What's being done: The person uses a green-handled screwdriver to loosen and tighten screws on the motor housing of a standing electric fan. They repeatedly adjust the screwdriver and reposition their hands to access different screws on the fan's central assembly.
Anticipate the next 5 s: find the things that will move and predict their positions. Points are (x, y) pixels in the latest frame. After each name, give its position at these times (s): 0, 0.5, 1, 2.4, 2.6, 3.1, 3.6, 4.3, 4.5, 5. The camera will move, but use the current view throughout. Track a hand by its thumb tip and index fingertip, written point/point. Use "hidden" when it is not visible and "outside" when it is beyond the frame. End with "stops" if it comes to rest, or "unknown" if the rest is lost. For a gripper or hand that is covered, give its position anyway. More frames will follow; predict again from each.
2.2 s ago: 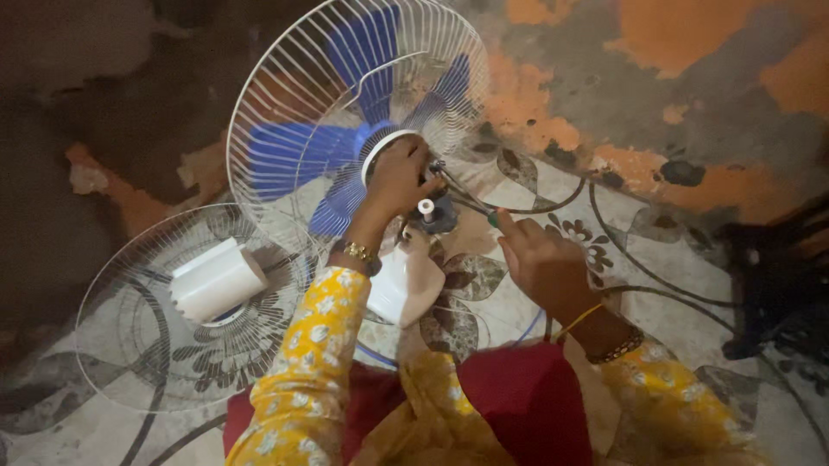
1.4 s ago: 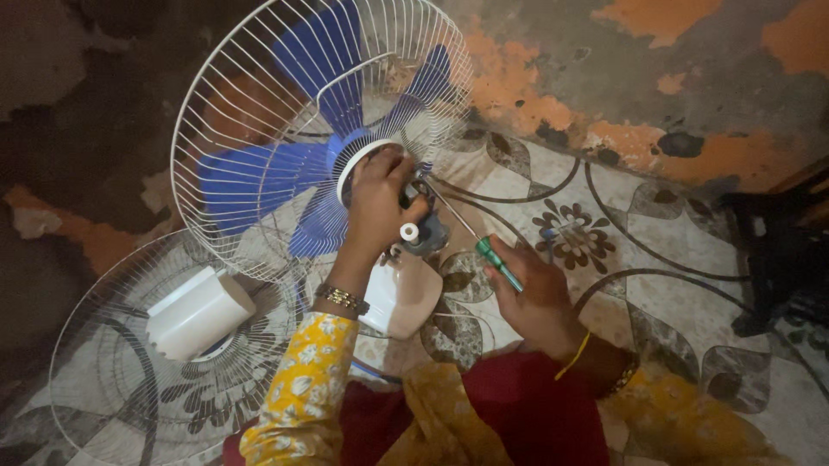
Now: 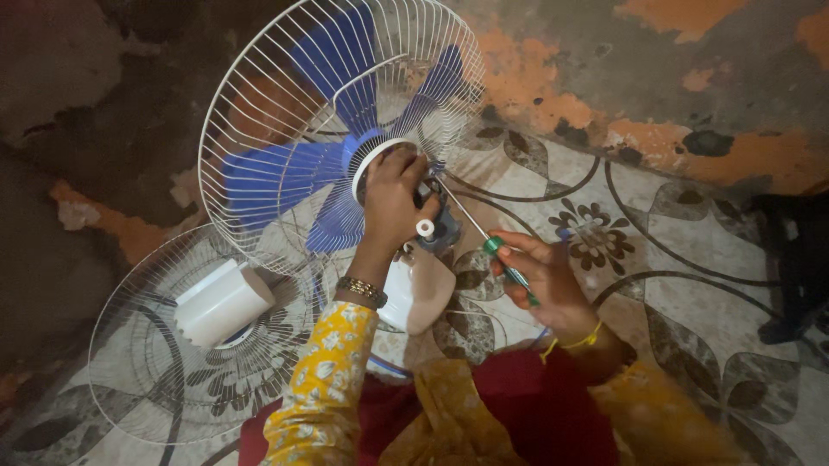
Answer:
green-handled screwdriver: (488, 241) (488, 249) (489, 286) (477, 290) (487, 286) (496, 291) (487, 291) (473, 293) stops
left hand: (434, 198)/(424, 159) (441, 198)/(432, 159) (364, 296)/(358, 283) (417, 289)/(392, 262) (443, 259)/(380, 241) (436, 231)/(396, 212) (441, 227)/(405, 201) (445, 252)/(396, 182) (437, 265)/(373, 206) (424, 253)/(404, 203)
right hand: (507, 253)/(492, 239) (506, 253)/(493, 248) (494, 304)/(490, 280) (465, 305)/(475, 296) (475, 303)/(484, 294) (484, 303)/(491, 300) (478, 308)/(484, 301) (476, 316)/(474, 293) stops

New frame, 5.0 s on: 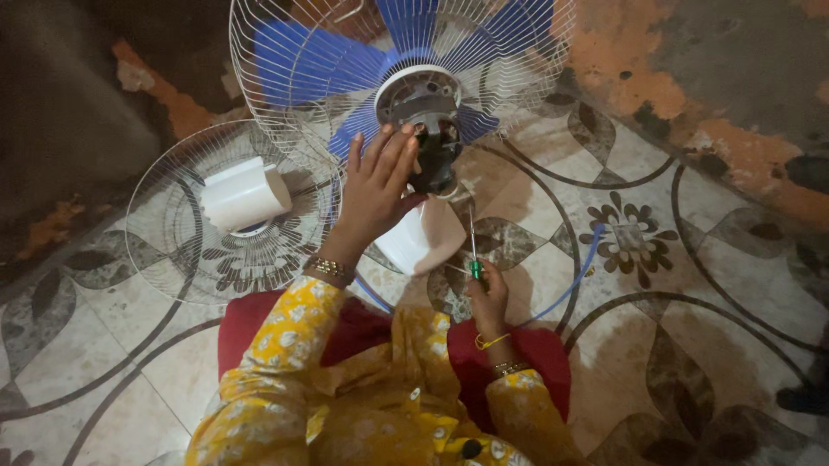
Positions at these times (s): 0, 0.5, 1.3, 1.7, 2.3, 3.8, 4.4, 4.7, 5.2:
green-handled screwdriver: (474, 261) (476, 263) (445, 299) (428, 298) stops
left hand: (424, 200)/(412, 141) (420, 194)/(429, 135) (426, 202)/(414, 176) (411, 179)/(443, 185) (416, 171)/(459, 169) (435, 210)/(438, 189) (422, 221)/(406, 191) (391, 235)/(389, 215) (396, 244)/(398, 226)
right hand: (471, 280)/(476, 260) (470, 280)/(475, 263) (437, 298)/(440, 277) (450, 204)/(477, 169) (421, 155)/(414, 138) (438, 208)/(477, 134) (430, 189)/(473, 130) (435, 186)/(477, 129) (439, 193)/(448, 140)

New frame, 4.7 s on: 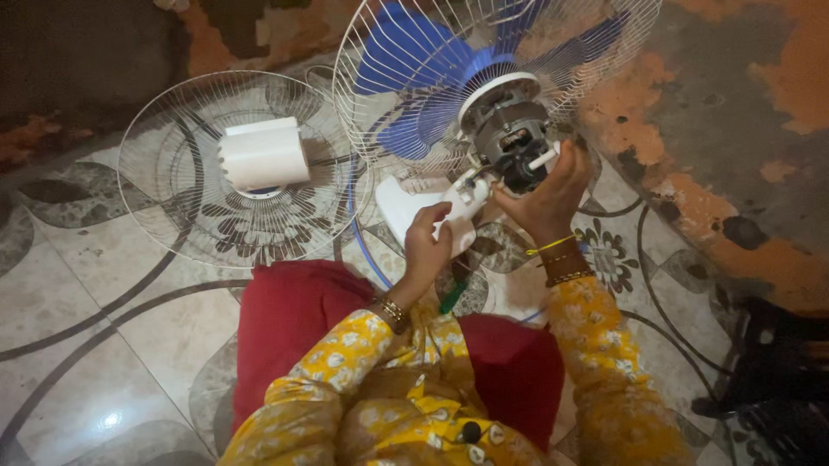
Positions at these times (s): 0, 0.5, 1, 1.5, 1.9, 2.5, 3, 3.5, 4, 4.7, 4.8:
green-handled screwdriver: (460, 287) (460, 287) (460, 287) (460, 287) (473, 287) hidden hidden hidden (538, 260) (529, 217) (527, 220)
left hand: (447, 223)/(448, 203) (447, 232)/(449, 215) (408, 231)/(407, 223) (405, 241)/(402, 240) (408, 250)/(403, 246) (405, 253)/(401, 246) (417, 249)/(411, 244) (414, 252)/(411, 244) (421, 248)/(419, 245) (424, 259)/(426, 257) (424, 265)/(426, 263)
right hand: (495, 183)/(568, 140) (499, 191)/(542, 144) (509, 204)/(572, 169) (454, 275)/(491, 242) (446, 300)/(465, 261) (454, 282)/(462, 277) (452, 294)/(456, 292) (462, 285)/(462, 273) (510, 285)/(544, 271) (524, 254)/(537, 246) (529, 260)/(545, 252)

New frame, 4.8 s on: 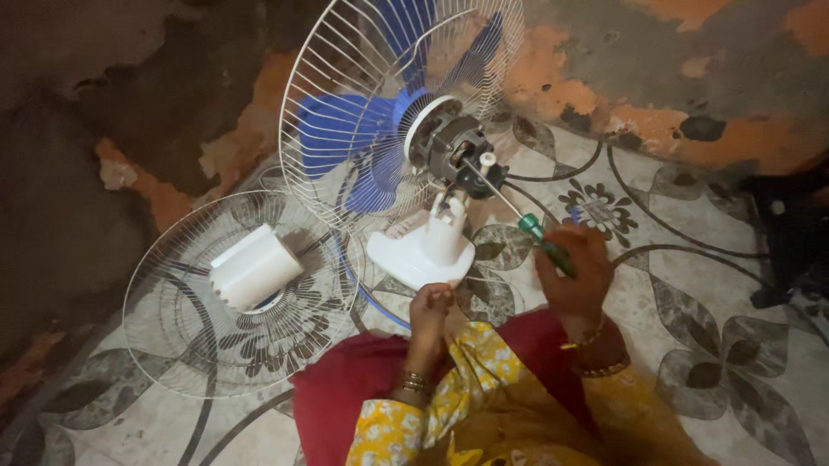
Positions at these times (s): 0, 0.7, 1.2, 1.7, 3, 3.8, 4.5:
green-handled screwdriver: (525, 220) (495, 226) (490, 219) (475, 218) (443, 261) (449, 254) (451, 255)
left hand: (448, 293)/(449, 290) (446, 302)/(448, 299) (447, 312)/(447, 306) stops
right hand: (542, 250)/(552, 237) (529, 244)/(555, 236) (520, 237)/(542, 232) (511, 241)/(540, 235) (488, 288)/(497, 268) (482, 276)/(486, 262) (486, 279)/(489, 264)

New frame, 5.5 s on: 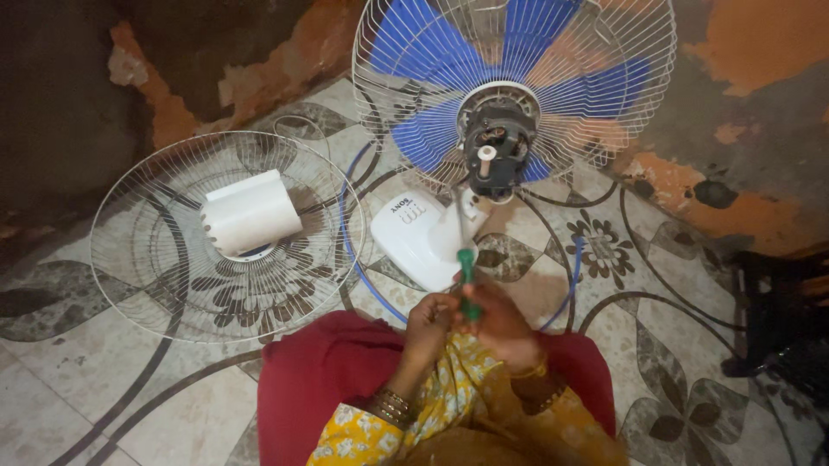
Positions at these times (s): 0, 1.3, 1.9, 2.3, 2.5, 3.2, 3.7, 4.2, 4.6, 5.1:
green-handled screwdriver: (465, 254) (479, 306) (541, 296) (551, 228) (514, 260) (523, 241) (512, 241) (510, 243) (522, 239) (522, 240)
left hand: (453, 310)/(457, 303) (422, 306)/(429, 298) (517, 284)/(527, 284) (541, 242)/(542, 244) (436, 240)/(433, 242) (454, 233)/(458, 234) (504, 231)/(508, 224) (503, 232)/(511, 227) (526, 242)/(529, 228) (522, 244)/(527, 231)
right hand: (471, 290)/(458, 281) (473, 323)/(473, 322) (539, 298)/(534, 291) (540, 234)/(534, 237) (502, 257)/(521, 246) (524, 291)/(515, 268) (518, 292)/(504, 269) (511, 294)/(502, 270) (520, 290)/(509, 268) (527, 291)/(513, 268)

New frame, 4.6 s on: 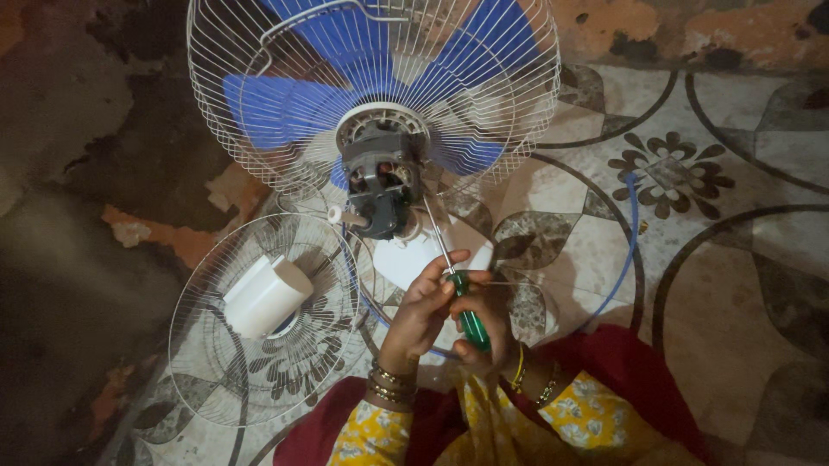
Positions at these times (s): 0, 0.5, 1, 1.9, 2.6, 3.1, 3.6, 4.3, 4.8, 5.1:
green-handled screwdriver: (455, 276) (454, 277) (454, 279) (451, 279) (450, 275) (453, 263) (453, 266) (407, 258) (398, 241) (377, 237)
left hand: (452, 282)/(467, 254) (452, 284)/(467, 259) (451, 285)/(466, 261) (447, 284)/(463, 261) (444, 279)/(460, 254) (441, 268)/(459, 247) (454, 282)/(466, 252) (413, 266)/(432, 226) (398, 248)/(382, 216) (406, 256)/(375, 207)
right hand: (456, 343)/(456, 310) (462, 344)/(457, 311) (457, 345)/(455, 313) (454, 347)/(451, 314) (444, 359)/(449, 298) (457, 329)/(454, 286) (452, 323)/(467, 287) (406, 351)/(419, 290) (422, 288)/(428, 268) (405, 280)/(404, 261)

